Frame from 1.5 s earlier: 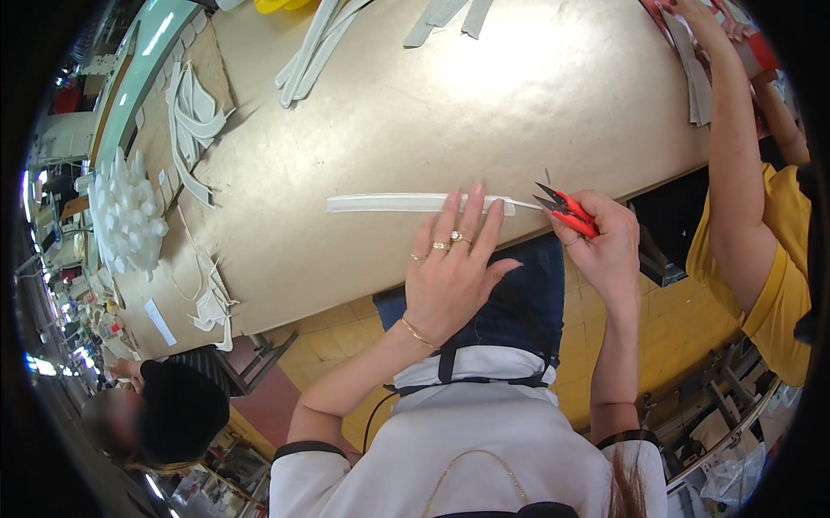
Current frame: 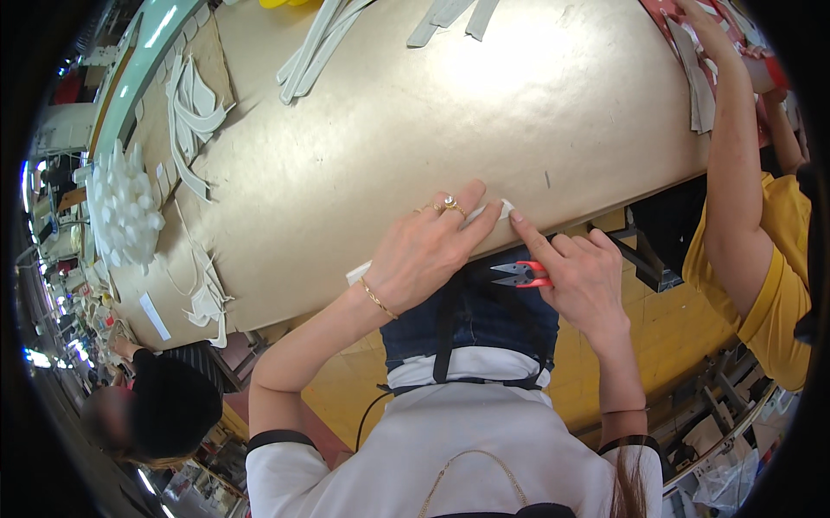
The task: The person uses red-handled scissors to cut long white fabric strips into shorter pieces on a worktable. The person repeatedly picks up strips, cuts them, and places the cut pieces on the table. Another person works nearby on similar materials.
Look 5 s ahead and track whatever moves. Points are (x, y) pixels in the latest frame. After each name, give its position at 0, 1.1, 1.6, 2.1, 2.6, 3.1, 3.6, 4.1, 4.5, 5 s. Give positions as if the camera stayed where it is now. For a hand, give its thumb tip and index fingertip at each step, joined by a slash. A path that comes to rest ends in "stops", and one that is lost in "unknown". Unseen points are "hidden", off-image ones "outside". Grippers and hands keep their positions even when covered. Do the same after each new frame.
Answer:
red-handled thread snips: (524, 275) (680, 309) (561, 206) (435, 160) (437, 195) (431, 216) (428, 220) (428, 214) (424, 217) (496, 246)
white fabric strip: (434, 238) (492, 309) (456, 218) (452, 216) (411, 175) (412, 182) (410, 182) (408, 181) (412, 187) (445, 237)
thin white cord: hidden (582, 288) (456, 172) (384, 174) hidden hidden hidden hidden hidden (427, 224)
left hand: (458, 235)/(495, 205) (470, 251)/(458, 250) (398, 183)/(376, 163) (409, 194)/(389, 172) (392, 200)/(388, 175) (383, 197)/(389, 169) (379, 199)/(387, 169) (378, 198)/(386, 165) (378, 202)/(385, 170) (389, 251)/(380, 215)
right hand: (539, 265)/(515, 212) (663, 302)/(662, 312) (536, 203)/(552, 176) (412, 169)/(437, 161) (441, 191)/(413, 163) (429, 202)/(410, 174) (426, 200)/(409, 172) (430, 199)/(412, 170) (432, 195)/(410, 171) (477, 253)/(492, 245)

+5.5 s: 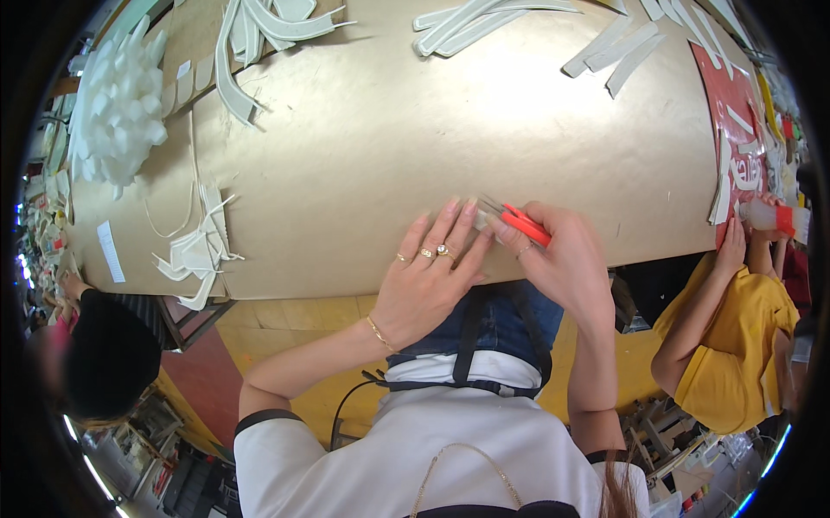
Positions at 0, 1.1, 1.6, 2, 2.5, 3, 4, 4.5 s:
red-handled thread snips: (519, 223) (597, 286) (593, 281) (589, 278) (594, 277) (573, 244) (600, 258) (597, 256)
white fabric strip: (493, 232) (526, 250) (521, 248) (517, 246) (510, 248) (476, 220) (485, 224) (482, 225)
thin white cord: hidden (529, 243) (526, 244) (525, 242) (534, 254) (518, 228) (572, 250) (570, 249)
left hand: (475, 275)/(484, 231) (472, 258)/(472, 208) (468, 254)/(473, 209) (456, 259)/(501, 231) (482, 292)/(489, 226) (492, 300)/(482, 227) (503, 284)/(462, 207) (500, 277)/(462, 207)
right hand: (504, 226)/(526, 238) (579, 280)/(590, 295) (576, 278)/(588, 295) (573, 275)/(582, 289) (578, 275)/(581, 279) (561, 248)/(570, 253) (584, 254)/(592, 268) (580, 254)/(591, 265)

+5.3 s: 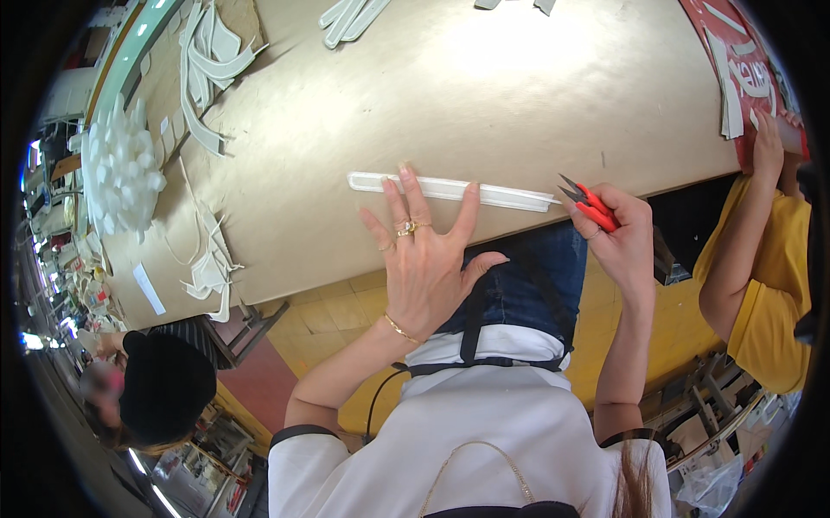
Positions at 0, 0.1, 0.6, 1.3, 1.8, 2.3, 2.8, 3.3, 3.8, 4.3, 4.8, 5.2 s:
red-handled thread snips: (589, 205) (588, 205) (588, 202) (585, 203) (580, 202) (633, 217) (629, 2) (561, 132) (558, 132) (549, 123) (552, 120) (547, 114)
white fabric strip: (449, 189) (450, 190) (449, 189) (447, 188) (446, 188) (459, 216) (488, 126) (435, 186) stops
thin white cord: (554, 201) (557, 201) (573, 205) (577, 203) (581, 203) (618, 222) (621, 62) (688, 122) stops
left hand: (499, 254)/(467, 186) (505, 257)/(469, 184) (513, 262)/(478, 182) (526, 269)/(514, 192) (535, 273)/(541, 200) (506, 228)/(508, 195) (493, 138)/(476, 99) (521, 149)/(508, 99) stops
right hand: (572, 209)/(579, 206) (571, 210)/(579, 205) (570, 205)/(581, 209) (569, 210)/(577, 204) (567, 207)/(578, 205) (617, 213)/(633, 227) (616, 6)/(641, 13) (550, 128)/(559, 113) (547, 124)/(553, 111) (537, 115)/(544, 103) (542, 114)/(546, 102) (535, 111)/(539, 94)

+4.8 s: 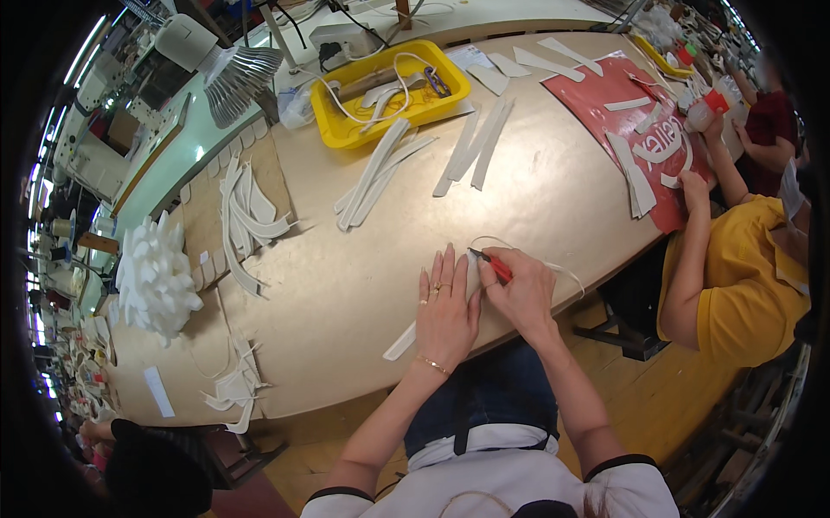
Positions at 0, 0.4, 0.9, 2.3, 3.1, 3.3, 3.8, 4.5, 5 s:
red-handled thread snips: (494, 264) (490, 261) (491, 261) (527, 309) (521, 304) (580, 307) (541, 220) (583, 239) (620, 355)
white fabric strip: (416, 329) (415, 330) (414, 330) (367, 218) (376, 185) stops
thin white cord: (552, 265) (552, 265) (564, 280) (532, 292) (531, 286) (537, 284) (553, 279) (566, 292) (579, 350)
white fabric strip: (476, 140) (476, 140) (476, 140) (476, 140) (490, 161) (493, 174) (507, 247) (456, 294) (462, 298)
glossy white fabric strip: (490, 144) (490, 144) (490, 144) (490, 144) (517, 179) (519, 201) (503, 194) (537, 211) (537, 211)
right hand: (485, 262)/(489, 252) (480, 261)/(483, 248) (483, 260)/(486, 249) (515, 328)/(513, 329) (509, 318)/(512, 320) (568, 305)/(554, 309) (527, 229)/(520, 227) (572, 253)/(569, 254) (603, 367)/(607, 361)

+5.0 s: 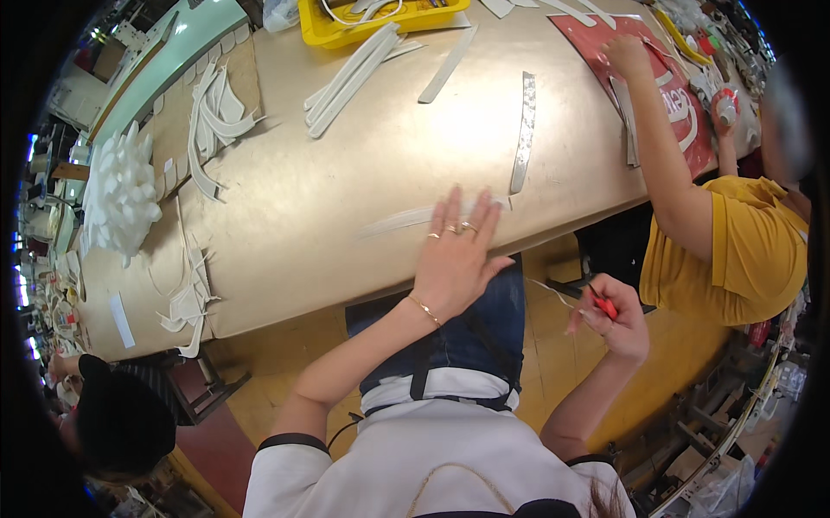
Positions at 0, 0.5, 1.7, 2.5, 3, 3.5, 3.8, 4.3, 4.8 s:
red-handled thread snips: (602, 303) (520, 259) (411, 219) (411, 217) (411, 215) (430, 210) (430, 210) (428, 210) (447, 208)
thin white cord: (555, 291) (487, 264) (387, 224) (389, 223) (391, 223) (398, 220) (397, 221) (396, 221) (418, 219)
white fabric strip: (432, 214) (443, 222) (401, 228) (398, 228) (399, 230) (412, 225) (411, 225) (410, 226) (427, 225)
left hand: (503, 261)/(494, 204) (474, 280)/(475, 251) (384, 259)/(380, 237) (388, 258)/(377, 228) (385, 257)/(378, 230) (378, 256)/(375, 227) (378, 256)/(374, 230) (379, 259)/(373, 223) (409, 264)/(401, 219)
right hand: (581, 314)/(586, 308) (496, 269)/(498, 263) (399, 225)/(410, 226) (405, 225)/(411, 223) (404, 221)/(416, 222) (418, 216)/(433, 221) (418, 218)/(433, 221) (418, 218)/(432, 219) (436, 216)/(453, 218)

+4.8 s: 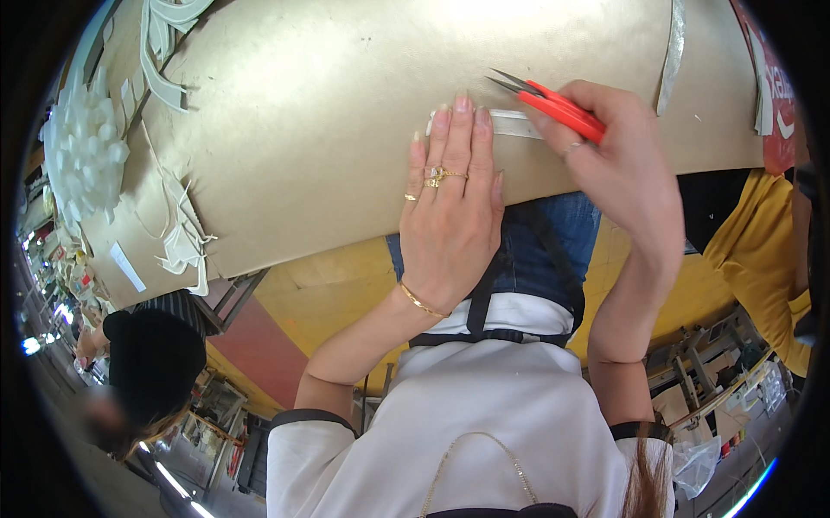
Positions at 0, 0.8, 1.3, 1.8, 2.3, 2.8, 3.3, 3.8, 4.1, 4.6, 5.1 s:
red-handled thread snips: (555, 106) (597, 128) (587, 126) (644, 143) (632, 144) (625, 142) (667, 157) (656, 160) (656, 159) (655, 167) (632, 206)
thin white cord: (508, 113) (541, 121) (559, 125) (589, 132) (587, 133) (599, 139) (628, 149) (625, 149) (624, 151) (632, 152) (632, 157)
white fabric strip: (521, 124) (528, 129) (524, 129) (531, 128) (528, 129) (523, 127) (535, 132) (534, 131) (533, 132) (539, 144) (536, 164)
left hand: (487, 176)/(483, 112) (472, 180)/(501, 118) (493, 179)/(542, 120) (514, 179)/(541, 125) (512, 181)/(553, 128) (538, 185)/(584, 136) (556, 190)/(585, 138) (558, 189)/(588, 141) (561, 188)/(599, 147) (560, 180)/(622, 151) (571, 178)/(621, 151)
right hand: (539, 116)/(558, 120) (585, 133)/(598, 133) (584, 139)/(594, 133) (627, 147)/(632, 147) (620, 149)/(630, 151) (617, 149)/(627, 145) (650, 160)/(655, 163) (644, 162)/(653, 165) (643, 163)/(652, 165) (646, 171)/(655, 165) (626, 200)/(640, 167)

